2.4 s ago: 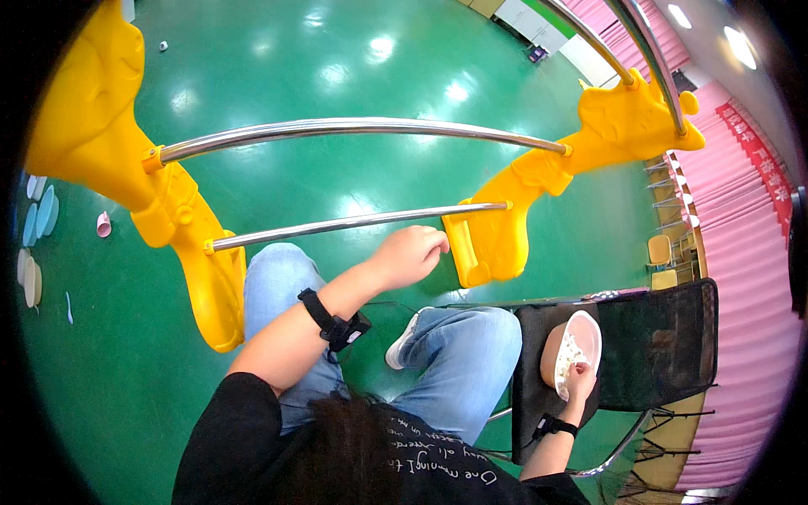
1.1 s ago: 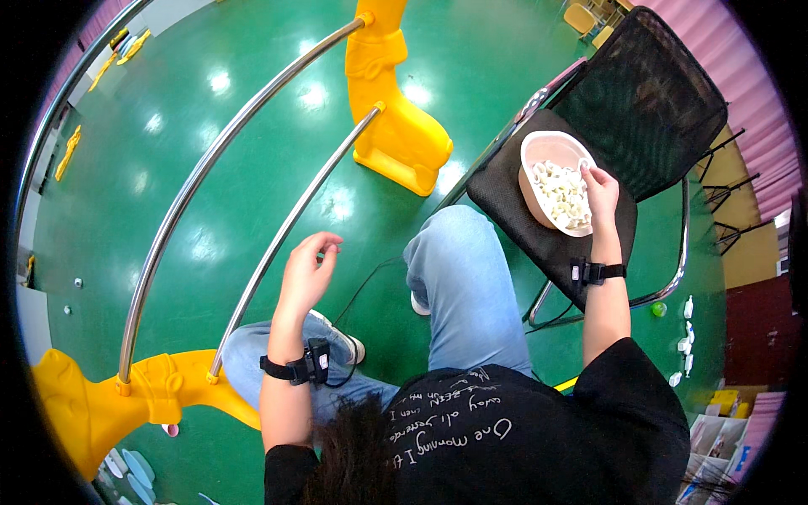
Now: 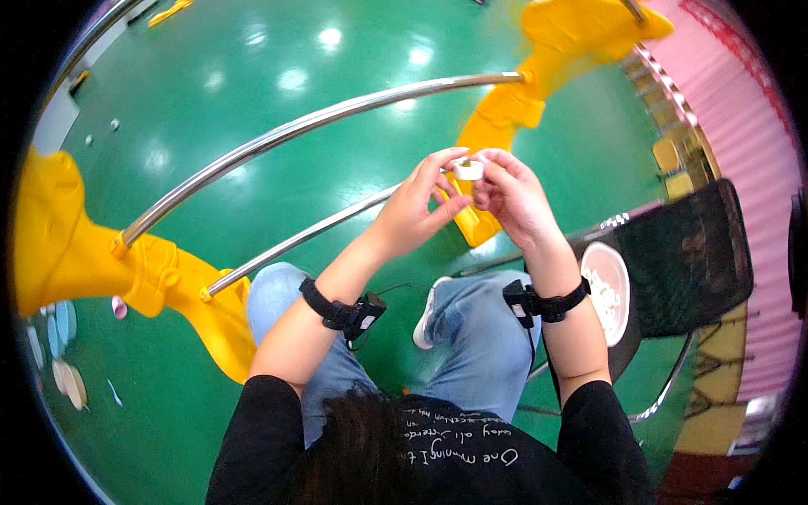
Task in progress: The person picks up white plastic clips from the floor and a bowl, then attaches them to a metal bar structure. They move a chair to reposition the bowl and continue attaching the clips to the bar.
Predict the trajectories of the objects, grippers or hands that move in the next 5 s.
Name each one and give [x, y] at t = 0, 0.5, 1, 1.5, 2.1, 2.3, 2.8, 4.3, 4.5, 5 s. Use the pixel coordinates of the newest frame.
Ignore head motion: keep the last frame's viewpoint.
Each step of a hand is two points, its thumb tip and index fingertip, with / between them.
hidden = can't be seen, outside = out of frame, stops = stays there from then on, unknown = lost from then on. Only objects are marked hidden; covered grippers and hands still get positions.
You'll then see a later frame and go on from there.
white plastic hook clip: [468, 169] [347, 143] [379, 131] [402, 96] [399, 92] [399, 93] stops
white plastic hook clip: hidden hidden hidden hidden hidden hidden hidden [514, 209] [415, 151] [393, 106]
left hand: [461, 195]/[463, 163] [353, 143]/[357, 127] [372, 120]/[363, 85] [333, 134]/[332, 104] [336, 133]/[331, 104] [334, 134]/[331, 105] [329, 134]/[329, 103] [328, 138]/[328, 100] [332, 140]/[332, 100] [342, 139]/[339, 102]
right hand: [486, 162]/[477, 161] [357, 159]/[359, 138] [383, 133]/[380, 106] [408, 98]/[412, 78] [403, 102]/[405, 79] [401, 105]/[402, 81] [489, 148]/[492, 122] [527, 202]/[519, 194] [432, 140]/[421, 130] [402, 97]/[400, 87]

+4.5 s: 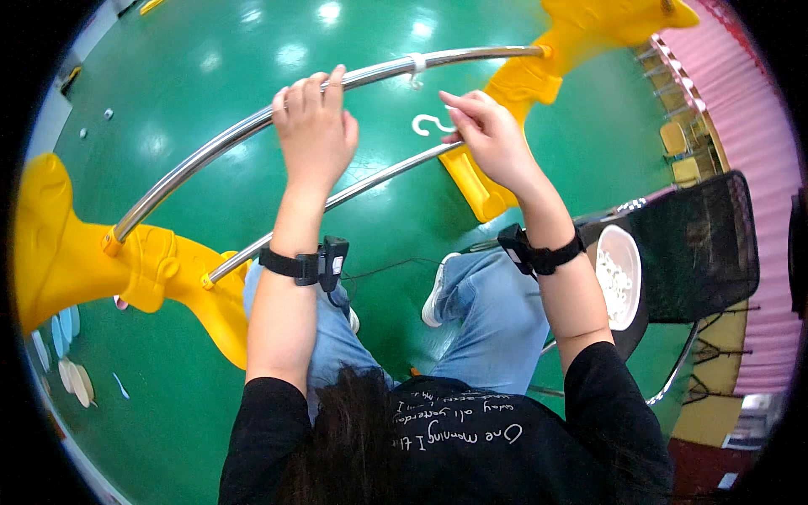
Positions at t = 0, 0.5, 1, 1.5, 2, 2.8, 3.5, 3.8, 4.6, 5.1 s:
white plastic hook clip: [433, 124] [408, 75] [409, 73] [405, 76] [409, 70] stops
white plastic hook clip: hidden hidden hidden hidden hidden hidden hidden [621, 263] [446, 114] [402, 76]
right hand: [452, 113]/[438, 102] [417, 66]/[415, 55] [415, 52]/[409, 57] [405, 54]/[401, 52] [531, 111]/[528, 90] [592, 269]/[599, 258] [598, 263]/[600, 263] [620, 258]/[621, 254] [449, 120]/[448, 94] [409, 75]/[401, 54]

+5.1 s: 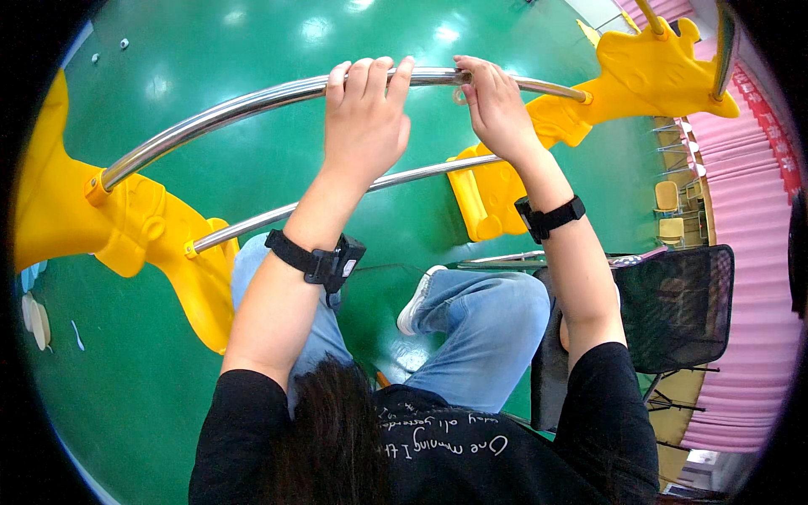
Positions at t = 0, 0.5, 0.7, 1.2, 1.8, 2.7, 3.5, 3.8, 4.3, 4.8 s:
white plastic hook clip: hidden hidden hidden hidden hidden [621, 304] [610, 317] [612, 318] [620, 320] [597, 239]
left hand: [395, 105]/[412, 62] [392, 103]/[410, 62] [394, 103]/[412, 61] [392, 105]/[411, 59] [370, 94]/[395, 51] [376, 96]/[400, 53] [374, 95]/[401, 52] [374, 95]/[402, 53] [376, 96]/[403, 53] [380, 100]/[402, 56]
right hand: [466, 85]/[465, 62] [457, 81]/[453, 51] [453, 86]/[452, 48] [576, 237]/[575, 223] [573, 325]/[575, 318] [618, 305]/[627, 300] [606, 320]/[614, 316] [606, 321]/[615, 321] [614, 316]/[618, 321] [586, 251]/[596, 235]

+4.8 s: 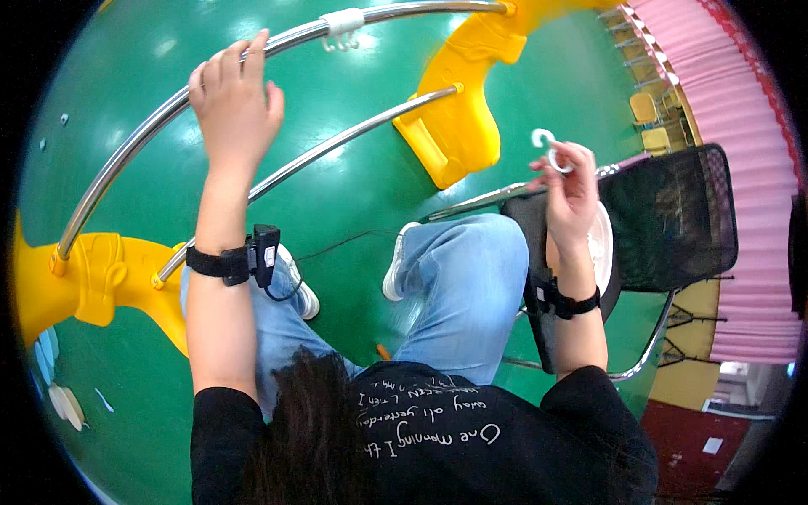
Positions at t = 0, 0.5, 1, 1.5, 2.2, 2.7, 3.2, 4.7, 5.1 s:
white plastic hook clip: [550, 150] [340, 40] [321, 35] [320, 41] [316, 40] [328, 34] [323, 30] stops
right hand: [544, 167]/[550, 146] [367, 43]/[342, 18] [334, 45]/[314, 3] [325, 65]/outside [316, 56]/outside [320, 53]/[318, 16] [424, 86]/[422, 31] [586, 230]/[583, 236] [586, 236]/[583, 238]

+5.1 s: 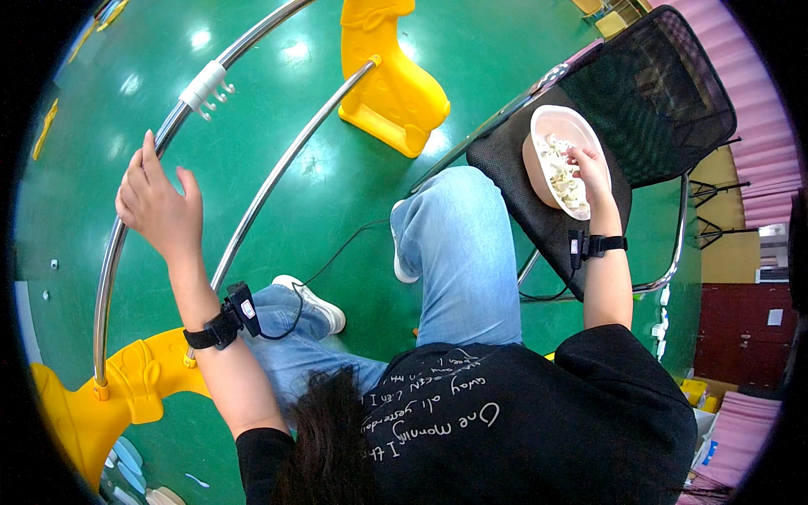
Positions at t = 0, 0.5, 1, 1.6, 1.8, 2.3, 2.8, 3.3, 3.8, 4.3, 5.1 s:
white plastic hook clip: hidden hidden hidden hidden [573, 151] [351, 127] [189, 113] [185, 122] [181, 113] stops
right hand: [570, 149]/[568, 153] [570, 154]/[569, 161] [570, 164]/[569, 165] [555, 170]/[557, 163] [576, 149]/[571, 147] [363, 102]/[344, 96] [187, 94]/[179, 96] [182, 104]/[166, 88] [380, 50]/[358, 29] [565, 168]/[562, 152] [584, 141]/[588, 140]

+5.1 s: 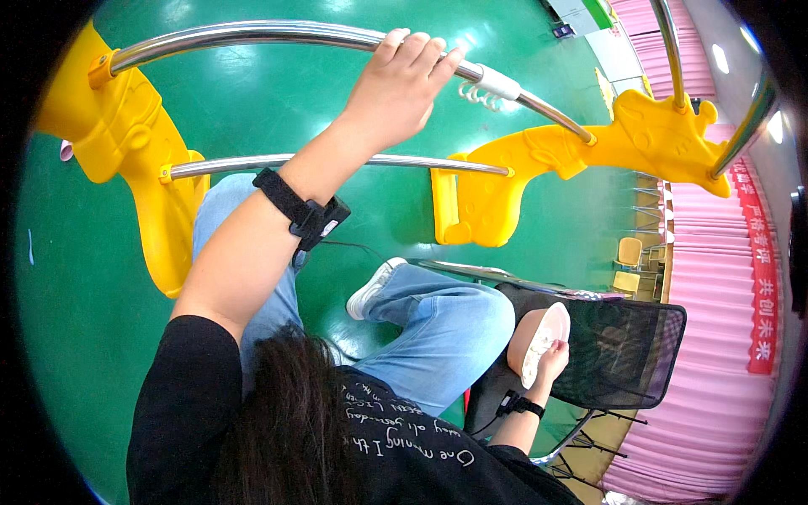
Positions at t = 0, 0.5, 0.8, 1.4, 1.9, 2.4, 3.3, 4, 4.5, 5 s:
white plastic hook clip: [550, 346] [549, 272] [481, 91] [466, 82] [459, 76] [475, 74] stops
white plastic hook clip: hidden hidden hidden hidden hidden hidden [548, 346] [568, 312] [509, 187] [479, 107]
right hand: [557, 341]/[559, 342] [572, 261]/[568, 249] [493, 77]/[497, 76] [473, 58]/[477, 46] [469, 55]/[480, 40] [579, 303]/[582, 298] [548, 342]/[552, 344] [579, 305]/[567, 293] [525, 191]/[506, 160] [484, 102]/[467, 86]

